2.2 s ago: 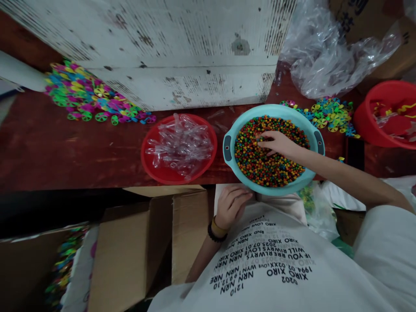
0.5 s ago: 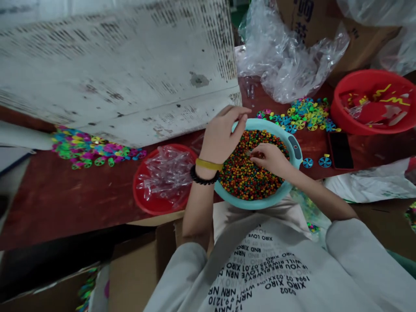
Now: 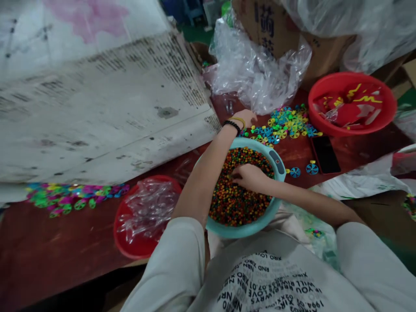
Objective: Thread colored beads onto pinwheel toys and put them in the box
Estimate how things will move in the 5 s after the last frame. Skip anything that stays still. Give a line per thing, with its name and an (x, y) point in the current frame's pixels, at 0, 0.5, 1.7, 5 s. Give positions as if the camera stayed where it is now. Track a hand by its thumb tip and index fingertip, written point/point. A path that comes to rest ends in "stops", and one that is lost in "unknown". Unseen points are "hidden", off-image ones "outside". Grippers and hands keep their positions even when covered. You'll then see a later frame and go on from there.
pink pinwheel with yellow cap: (237, 118) (239, 101) (199, 191) hidden
clear plastic toy tube: (233, 178) (225, 164) (219, 196) hidden
left hand: (252, 126)/(257, 125) (250, 95)/(247, 92) (206, 198)/(223, 185) (134, 231)/(126, 214)
right hand: (235, 181)/(232, 180) (226, 170)/(227, 168) (217, 205)/(218, 200) (273, 169)/(271, 177)

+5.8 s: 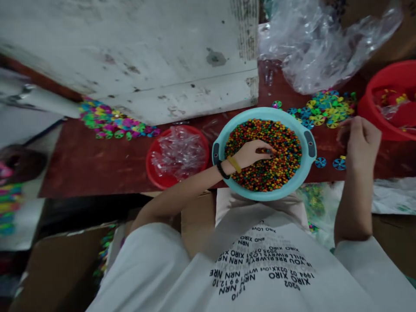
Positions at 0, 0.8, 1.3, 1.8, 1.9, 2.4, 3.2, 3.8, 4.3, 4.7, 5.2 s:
blue pinwheel with yellow cap: (320, 162) (320, 162) (320, 162) (315, 159) (314, 158) (306, 153) (304, 145) (290, 152) (281, 149) (281, 153) (284, 153)
clear plastic toy tube: (266, 152) (265, 143) (270, 147) (270, 149) (270, 149) (258, 146) (269, 151) (273, 151) (268, 151) (270, 155) (267, 152)
left hand: (269, 156)/(272, 152) (266, 147)/(270, 144) (270, 149)/(269, 152) (264, 154)/(265, 158) (270, 152)/(271, 154) (256, 138)/(263, 142) (264, 151)/(269, 151) (272, 156)/(276, 155) (268, 154)/(273, 153) (269, 155)/(271, 158) (275, 156)/(278, 147)
right hand: (355, 116)/(335, 127) (340, 122)/(330, 134) (327, 107)/(322, 112) (314, 158)/(312, 159) (317, 155)/(315, 154) (302, 148)/(298, 139) (298, 148)/(298, 140) (288, 154)/(287, 154) (278, 150)/(277, 150) (277, 155)/(279, 158) (277, 149)/(281, 148)

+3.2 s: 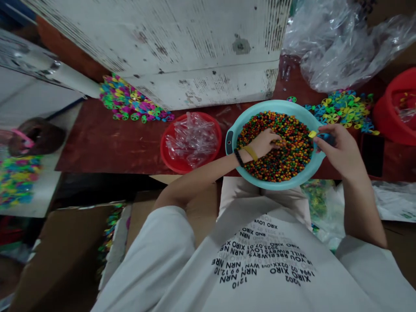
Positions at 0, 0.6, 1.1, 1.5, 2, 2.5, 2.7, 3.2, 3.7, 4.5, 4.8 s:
blue pinwheel with yellow cap: (320, 135) (305, 143) (296, 138) (295, 143) (299, 142) (272, 112) (270, 116) (247, 121) (241, 126) hidden hidden
clear plastic toy tube: (280, 143) (284, 143) (280, 142) (281, 146) (280, 142) (278, 136) (276, 140) (265, 147) (261, 155) hidden hidden
left hand: (275, 143)/(280, 144) (283, 148)/(287, 147) (280, 145)/(285, 145) (281, 146)/(283, 150) (288, 146)/(291, 138) (272, 122)/(283, 122) (267, 123)/(285, 127) (242, 120)/(272, 126) (246, 129)/(265, 140) unknown
right hand: (313, 140)/(313, 132) (301, 145)/(299, 145) (292, 140)/(291, 141) (290, 145)/(291, 149) (292, 138)/(295, 139) (275, 146)/(279, 133) (275, 149)/(276, 138) (268, 143)/(266, 147) (265, 150)/(258, 170) (240, 195)/(237, 215) (276, 177)/(273, 193)

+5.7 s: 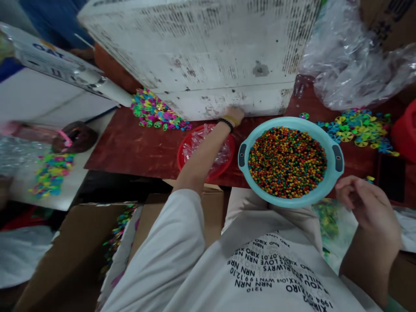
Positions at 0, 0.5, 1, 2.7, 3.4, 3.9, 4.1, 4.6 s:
clear plastic toy tube: hidden (278, 155) (294, 146) hidden (287, 143) (282, 163) hidden hidden
left hand: (242, 119)/(242, 118) (279, 156)/(282, 151) (258, 153)/(255, 141) (259, 153)/(258, 147) (259, 153)/(258, 147) stops
right hand: (352, 181)/(336, 188) (279, 157)/(275, 156) (297, 154)/(296, 160) unknown

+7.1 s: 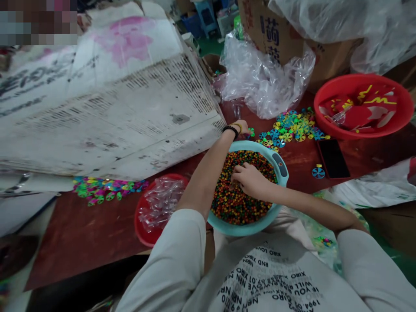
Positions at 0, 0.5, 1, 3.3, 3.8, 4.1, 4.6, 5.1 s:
green pinwheel with pink cap: (250, 132) (229, 119) (210, 169) (141, 308) hidden hidden hidden hidden
clear plastic toy tube: (233, 180) (235, 181) (228, 186) (187, 289) hidden hidden hidden hidden
left hand: (256, 133)/(248, 136) (232, 126)/(233, 126) (211, 179)/(216, 169) (154, 311)/(175, 287) (154, 272)/(152, 268) (158, 221)/(158, 223) (214, 186)/(217, 185) (253, 182)/(258, 186)
right hand: (240, 182)/(233, 183) (242, 181)/(236, 180) (227, 187)/(224, 183) (195, 279)/(200, 282) unknown

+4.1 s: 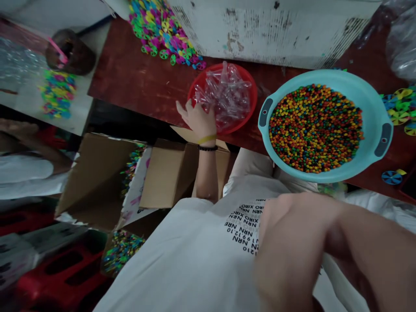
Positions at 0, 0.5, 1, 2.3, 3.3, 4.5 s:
clear plastic toy tube: hidden (298, 107) hidden (327, 118) (309, 123) hidden
left hand: (209, 103)/(207, 106) (289, 106)/(286, 108) (316, 134)/(316, 141) (328, 118)/(327, 114) (312, 124)/(310, 123) (311, 133)/(307, 136)

